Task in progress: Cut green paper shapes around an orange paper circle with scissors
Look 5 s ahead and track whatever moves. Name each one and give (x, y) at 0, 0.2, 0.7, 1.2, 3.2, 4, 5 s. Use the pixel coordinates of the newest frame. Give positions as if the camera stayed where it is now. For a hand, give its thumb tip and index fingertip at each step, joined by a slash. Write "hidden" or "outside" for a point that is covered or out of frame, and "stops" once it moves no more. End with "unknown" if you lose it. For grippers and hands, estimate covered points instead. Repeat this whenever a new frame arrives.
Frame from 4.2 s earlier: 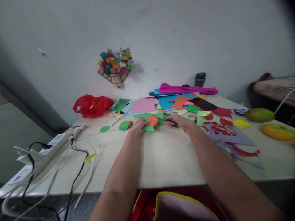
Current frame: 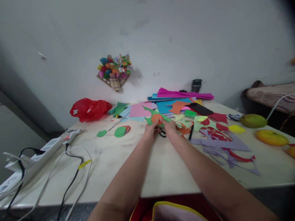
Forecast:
black-handled scissors: (162, 132) (162, 132) (163, 132) (160, 130) hidden (166, 126) (165, 125)
green paper sheet: (153, 115) (153, 115) (145, 117) (150, 119) (148, 119) (142, 115) (143, 115)
orange paper circle: (157, 120) (156, 120) (151, 120) (145, 119) (141, 119) (145, 118) (147, 119)
left hand: (159, 119)/(158, 121) (159, 119)/(157, 123) (152, 120)/(151, 120) (146, 119)/(144, 120) (141, 120)/(141, 121) (145, 119)/(145, 119) (148, 118)/(147, 119)
right hand: (160, 119)/(163, 121) (159, 119)/(162, 121) (155, 124)/(159, 126) (163, 131)/(163, 128) unknown

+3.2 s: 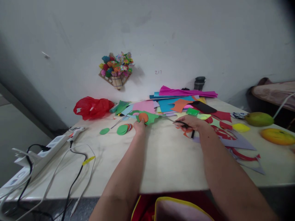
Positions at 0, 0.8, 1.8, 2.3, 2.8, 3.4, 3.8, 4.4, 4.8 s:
black-handled scissors: hidden (169, 124) (167, 123) (168, 121) (161, 123) (166, 125) stops
green paper sheet: (150, 117) (144, 113) (145, 113) (146, 110) (159, 110) (161, 116) stops
orange paper circle: (143, 117) (147, 116) (149, 117) (152, 115) (150, 118) stops
left hand: (143, 118)/(143, 119) (148, 117)/(147, 117) (150, 117)/(149, 117) (153, 114)/(151, 114) (153, 118)/(151, 117) (154, 121)/(153, 120) (154, 119)/(153, 119) (153, 118)/(152, 118) (153, 118)/(151, 118)

